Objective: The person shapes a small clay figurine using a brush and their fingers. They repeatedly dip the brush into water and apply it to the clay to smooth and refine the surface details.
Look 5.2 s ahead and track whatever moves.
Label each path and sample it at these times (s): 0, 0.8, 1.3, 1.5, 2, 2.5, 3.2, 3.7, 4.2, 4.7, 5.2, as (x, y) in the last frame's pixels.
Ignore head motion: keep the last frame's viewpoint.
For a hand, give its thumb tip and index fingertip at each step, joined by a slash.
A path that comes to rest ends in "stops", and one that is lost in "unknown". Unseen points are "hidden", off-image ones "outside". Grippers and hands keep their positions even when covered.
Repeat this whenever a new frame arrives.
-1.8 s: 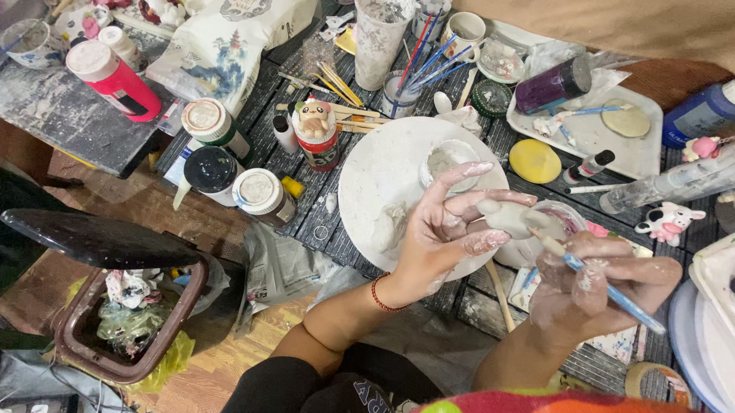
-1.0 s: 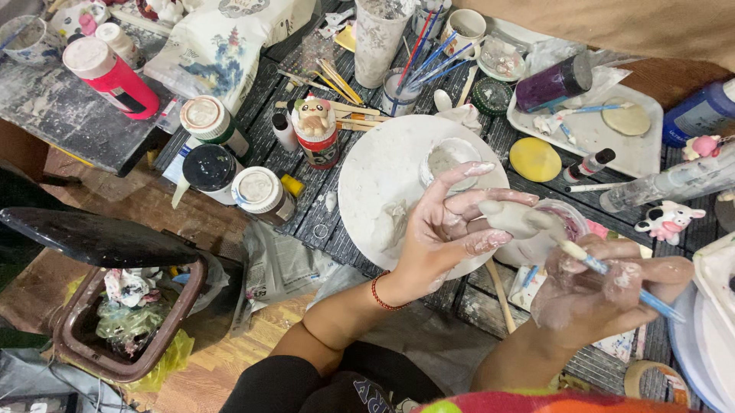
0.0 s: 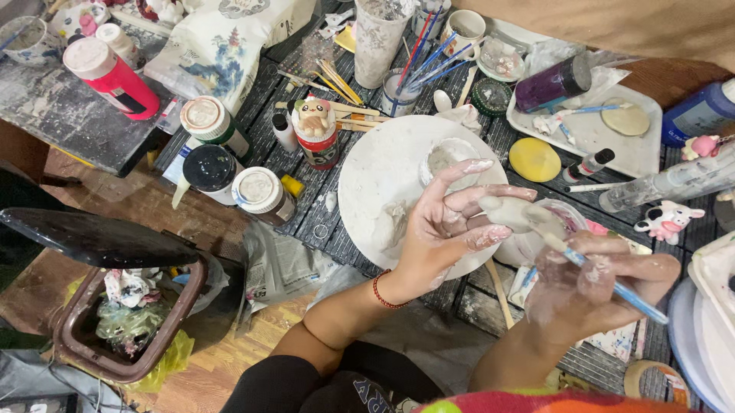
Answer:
small grey clay figurine: (514, 213) (514, 209) (510, 207) (508, 206) (512, 200) (519, 206) (533, 224) stops
blue-handled brush: (599, 275) (595, 271) (596, 267) (599, 269) (613, 267) (615, 281) (604, 295) (610, 299) (593, 296) (602, 303) (593, 293)
left hand: (497, 235)/(486, 168) (496, 226)/(490, 163) (493, 226)/(485, 165) (493, 227)/(486, 166) (497, 222)/(481, 153) (501, 227)/(498, 168) (509, 242)/(516, 190) (510, 245)/(516, 196) (513, 247)/(516, 195) (512, 246)/(519, 190) (510, 245)/(513, 195)
right hand: (604, 260)/(614, 268) (596, 256)/(608, 262) (598, 255)/(612, 260) (612, 256)/(616, 260) (630, 265)/(610, 265) (629, 292)/(618, 277) (598, 281)/(611, 287) (606, 282)/(620, 292) (588, 276)/(609, 286) (595, 281)/(616, 290) (590, 281)/(605, 286)

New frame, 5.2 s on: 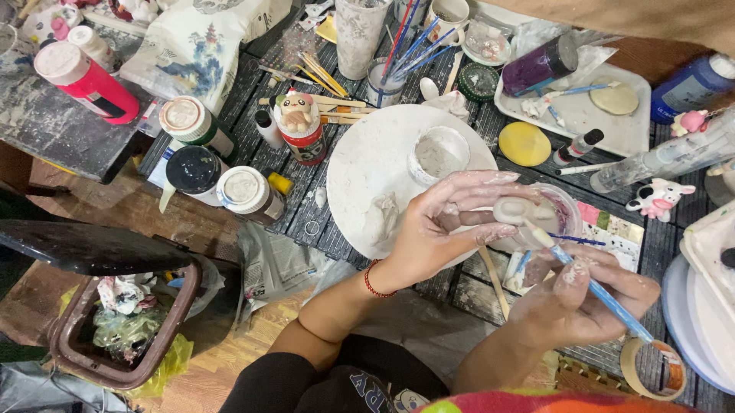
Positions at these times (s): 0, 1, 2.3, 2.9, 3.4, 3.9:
small grey clay figurine: (521, 211) (514, 204) (517, 203) (517, 202) (512, 204) (486, 177)
blue-handled brush: (586, 279) (536, 286) (536, 287) (535, 286) (532, 284) (633, 318)
left hand: (500, 235)/(501, 183) (496, 226)/(496, 179) (497, 225)/(497, 179) (500, 226)/(499, 180) (496, 226)/(499, 175) (473, 201)/(464, 142)
right hand: (581, 267)/(598, 270) (520, 265)/(536, 261) (519, 273)/(528, 261) (519, 275)/(530, 265) (516, 272)/(525, 268) (624, 307)/(629, 290)

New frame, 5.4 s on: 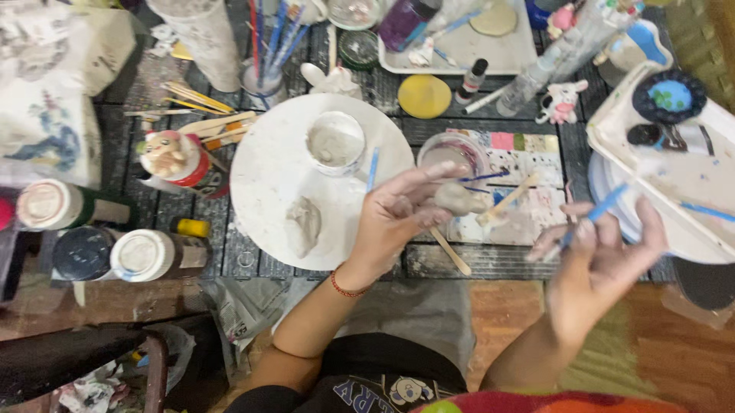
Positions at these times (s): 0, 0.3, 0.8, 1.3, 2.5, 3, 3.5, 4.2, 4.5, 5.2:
small grey clay figurine: (458, 200) (449, 200) (427, 197) (424, 202) (440, 205) (436, 203) (423, 194) (434, 208) (435, 212) (434, 223)
blue-handled brush: (597, 212) (606, 272) (519, 276) (512, 274) (505, 288) (492, 277) (591, 232) (552, 124) (548, 136) (565, 129)
left hand: (441, 216)/(448, 167) (432, 212)/(446, 178) (412, 213)/(422, 174) (408, 218)/(418, 182) (422, 228)/(419, 173) (427, 228)/(430, 181) (410, 221)/(407, 176) (423, 233)/(429, 187) (422, 237)/(429, 188) (419, 246)/(431, 196)
right hand: (585, 232)/(623, 214) (596, 269)/(596, 240) (515, 274)/(543, 266) (505, 264)/(536, 257) (504, 282)/(533, 278) (496, 278)/(525, 276) (594, 243)/(598, 207) (537, 133)/(538, 126) (525, 153)/(528, 139) (530, 150)/(530, 143)

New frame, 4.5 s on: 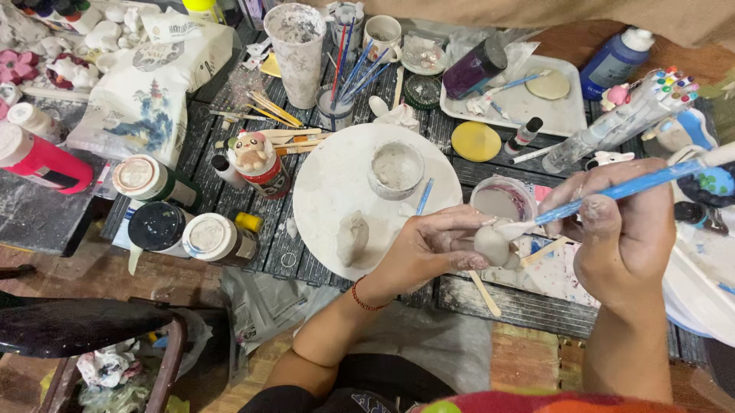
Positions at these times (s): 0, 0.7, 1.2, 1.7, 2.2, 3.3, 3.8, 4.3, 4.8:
small grey clay figurine: (495, 244) (493, 254) (498, 249) (499, 240) (493, 237) (488, 229) (489, 227) (479, 218) (469, 180)
blue-handled brush: (620, 190) (635, 188) (637, 190) (643, 189) (644, 186) (633, 194) (636, 199) (605, 189) hidden
left hand: (478, 265)/(493, 223) (476, 273)/(494, 229) (479, 272)/(496, 233) (477, 259)/(497, 217) (479, 264)/(497, 219) (481, 256)/(490, 212) (480, 256)/(491, 209) (467, 243)/(465, 174) (450, 210)/(445, 171)
right hand: (600, 200)/(599, 192) (603, 199)/(599, 196) (616, 198)/(615, 191) (621, 187)/(623, 186) (623, 190)/(635, 178) (612, 191)/(619, 194) (620, 198)/(623, 196) (625, 197)/(610, 198) unknown

